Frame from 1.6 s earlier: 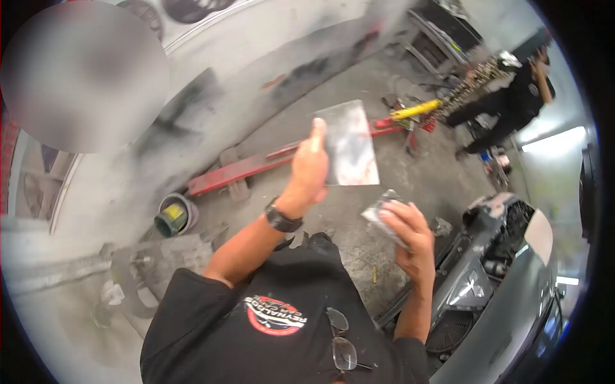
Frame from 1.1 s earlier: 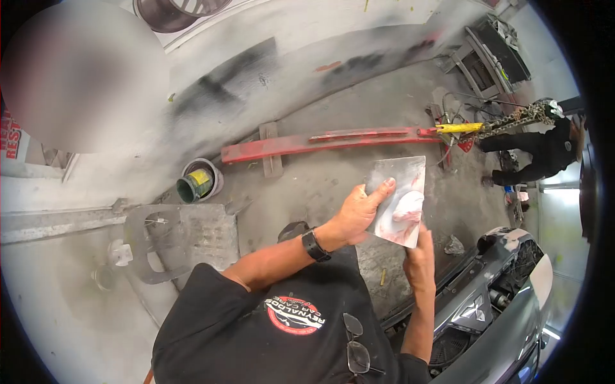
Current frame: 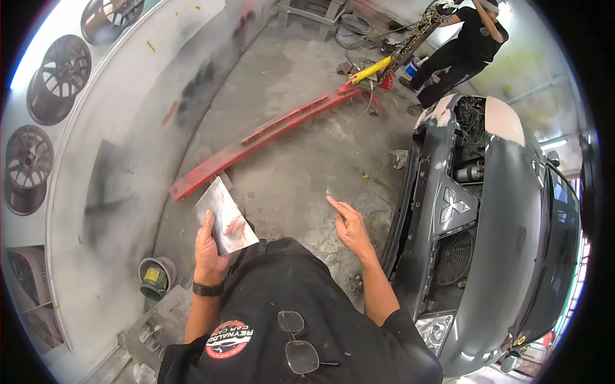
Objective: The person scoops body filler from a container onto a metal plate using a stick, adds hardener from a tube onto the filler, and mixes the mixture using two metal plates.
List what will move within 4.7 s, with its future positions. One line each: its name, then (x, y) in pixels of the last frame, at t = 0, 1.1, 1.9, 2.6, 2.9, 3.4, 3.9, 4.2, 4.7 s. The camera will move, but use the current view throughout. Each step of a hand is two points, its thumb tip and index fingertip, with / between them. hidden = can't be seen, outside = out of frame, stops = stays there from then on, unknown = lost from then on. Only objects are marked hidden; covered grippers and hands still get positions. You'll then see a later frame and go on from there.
metal plate with pink filler: (226, 217) (319, 200) (347, 86) (338, 44) (296, 8) outside outside outside outside
metal spreader plate: (330, 197) (383, 177) (410, 123) (423, 156) (400, 99) (350, 23) (358, 14) (371, 4) (374, 10)
left hand: (207, 212)/(224, 205) (298, 172)/(310, 207) (335, 68)/(346, 75) (326, 25)/(343, 34) outside/(301, 2) outside outside outside outside
right hand: (341, 216)/(331, 198) (379, 229)/(368, 197) (422, 163)/(412, 113) (429, 180)/(426, 147) (408, 121)/(403, 92) (359, 33)/(353, 20) (360, 19)/(360, 12) (373, 9)/(372, 2) (376, 14)/(375, 8)

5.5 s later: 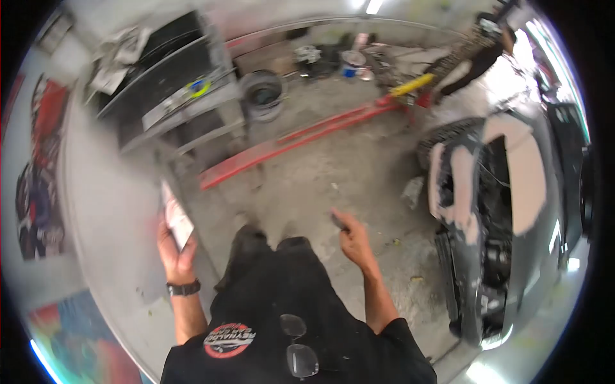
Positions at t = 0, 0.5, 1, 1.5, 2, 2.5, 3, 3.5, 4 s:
metal plate with pink filler: (176, 216) (163, 166) (158, 154) (172, 140) (223, 144) (259, 135) (313, 68) (353, 49) (370, 56)
metal spreader plate: (339, 222) (307, 211) (300, 212) (313, 230) (318, 219) (300, 139) (320, 93) (352, 44) (381, 73)
left hand: (161, 214)/(171, 202) (149, 157)/(165, 153) (145, 144)/(157, 141) (160, 133)/(171, 126) (208, 129)/(227, 131) (251, 118)/(266, 121) (303, 48)/(315, 66) (349, 40)/(364, 51) (363, 44)/(371, 59)
right hand: (347, 231)/(336, 210) (314, 228)/(308, 205) (308, 226)/(300, 204) (318, 244)/(314, 223) (319, 232)/(319, 210) (310, 157)/(303, 127) (312, 118)/(300, 90) (345, 62)/(351, 33) (380, 91)/(384, 68)

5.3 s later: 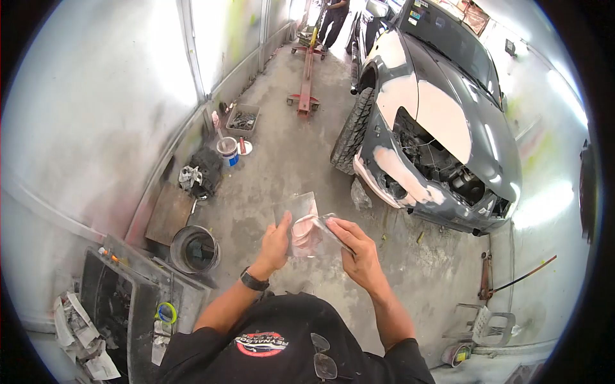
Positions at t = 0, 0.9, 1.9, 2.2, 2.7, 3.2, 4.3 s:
metal plate with pink filler: (299, 225) (270, 197) (287, 206) (288, 207) (287, 199) (287, 152) (301, 25)
metal spreader plate: (330, 231) (311, 233) (314, 210) (311, 214) (315, 203) (315, 135) (314, 39)
left hand: (288, 212)/(302, 218) (248, 187)/(269, 184) (273, 201)/(283, 208) (277, 200)/(293, 206) (268, 190)/(287, 192) (278, 139)/(287, 149) (297, 22)/(302, 25)
right hand: (344, 248)/(328, 224) (326, 250)/(305, 234) (323, 231)/(312, 212) (329, 232)/(310, 205) (324, 230)/(307, 204) (321, 154)/(310, 134) (320, 40)/(318, 36)

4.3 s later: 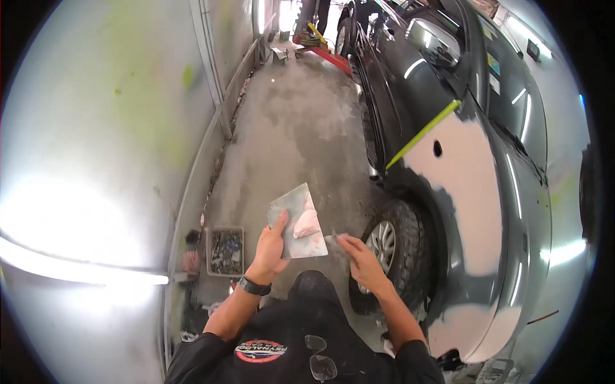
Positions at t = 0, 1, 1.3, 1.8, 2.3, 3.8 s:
metal plate with pink filler: (299, 223) (300, 32) (310, 22) (315, 15) (307, 13) (298, 9)
metal spreader plate: (337, 247) (343, 49) (352, 40) (353, 29) (341, 21) (348, 18)
left hand: (285, 212)/(300, 212) (294, 27)/(300, 31) (306, 18)/(311, 22) (312, 12)/(316, 15) (304, 10)/(307, 13) (295, 6)/(298, 9)
right hand: (353, 253)/(348, 236) (343, 47)/(343, 49) (354, 39)/(354, 41) (354, 28)/(354, 30) (345, 19)/(344, 22) (351, 14)/(352, 18)

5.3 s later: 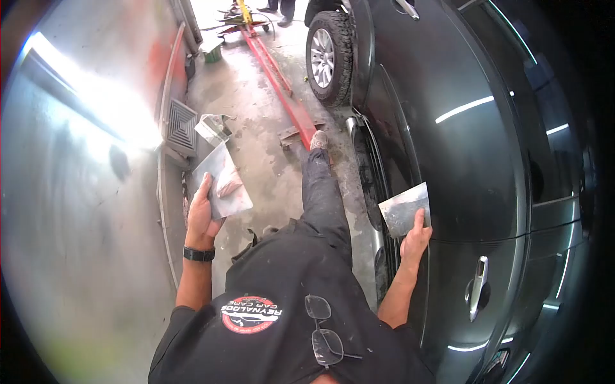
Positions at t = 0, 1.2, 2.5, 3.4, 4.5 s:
metal plate with pink filler: (221, 182) (267, 99) (243, 69) (248, 69) (238, 61)
metal spreader plate: (406, 209) (461, 84) (474, 99) (480, 118) (479, 110)
left hand: (207, 174)/(223, 168) (253, 90)/(264, 91) (230, 61)/(242, 63) (235, 61)/(246, 64) (228, 53)/(239, 57)
right hand: (420, 210)/(416, 205) (479, 78)/(478, 69) (491, 97)/(492, 91) (495, 116)/(496, 110) (498, 108)/(500, 101)

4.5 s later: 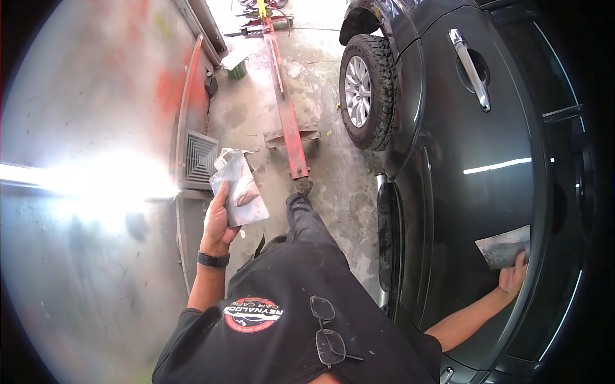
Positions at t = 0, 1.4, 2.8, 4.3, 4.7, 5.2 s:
metal plate with pink filler: (239, 190) (285, 175) (324, 63) outside outside outside
metal spreader plate: (504, 248) (503, 248) (506, 235) outside outside outside
left hand: (224, 182)/(240, 177) (272, 163)/(289, 162) (318, 51)/(329, 60) outside outside outside
right hand: (522, 256)/(530, 243) (521, 256)/(527, 242) (525, 239)/(516, 227) outside outside outside

